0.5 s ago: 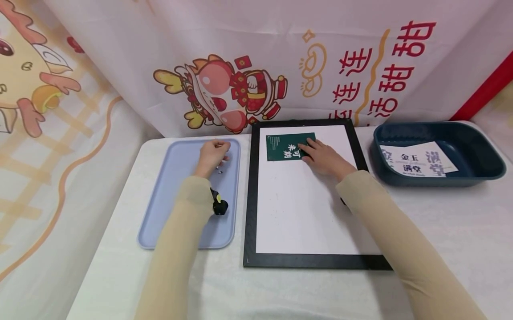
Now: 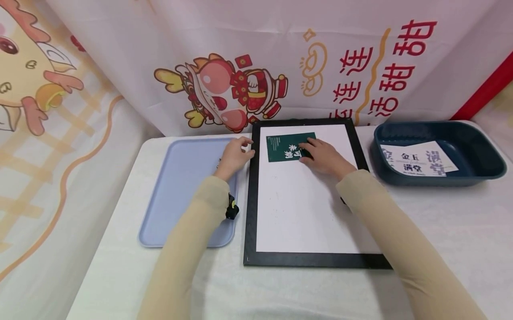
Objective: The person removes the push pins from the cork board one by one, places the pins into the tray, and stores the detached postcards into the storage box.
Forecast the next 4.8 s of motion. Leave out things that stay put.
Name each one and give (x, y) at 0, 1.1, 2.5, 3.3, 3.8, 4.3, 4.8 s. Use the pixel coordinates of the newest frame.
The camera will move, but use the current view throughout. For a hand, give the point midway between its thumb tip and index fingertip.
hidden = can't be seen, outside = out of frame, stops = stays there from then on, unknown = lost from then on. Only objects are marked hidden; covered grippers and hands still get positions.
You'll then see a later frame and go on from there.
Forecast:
green postcard: (292, 147) (293, 147) (294, 152) (296, 153) (305, 141) (335, 133) (380, 130)
right hand: (297, 151) (299, 149) (299, 155) (301, 153) (309, 147) (338, 141) (381, 137)

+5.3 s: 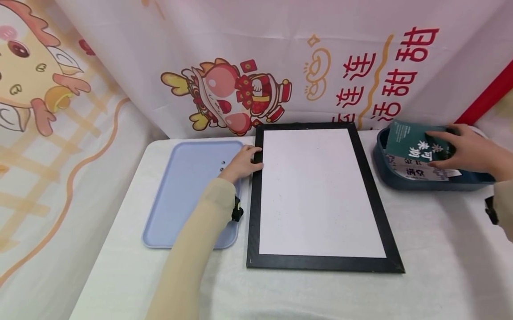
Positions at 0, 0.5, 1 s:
green postcard: (418, 143) (417, 156) (412, 163)
right hand: (424, 149) (425, 163) (417, 168)

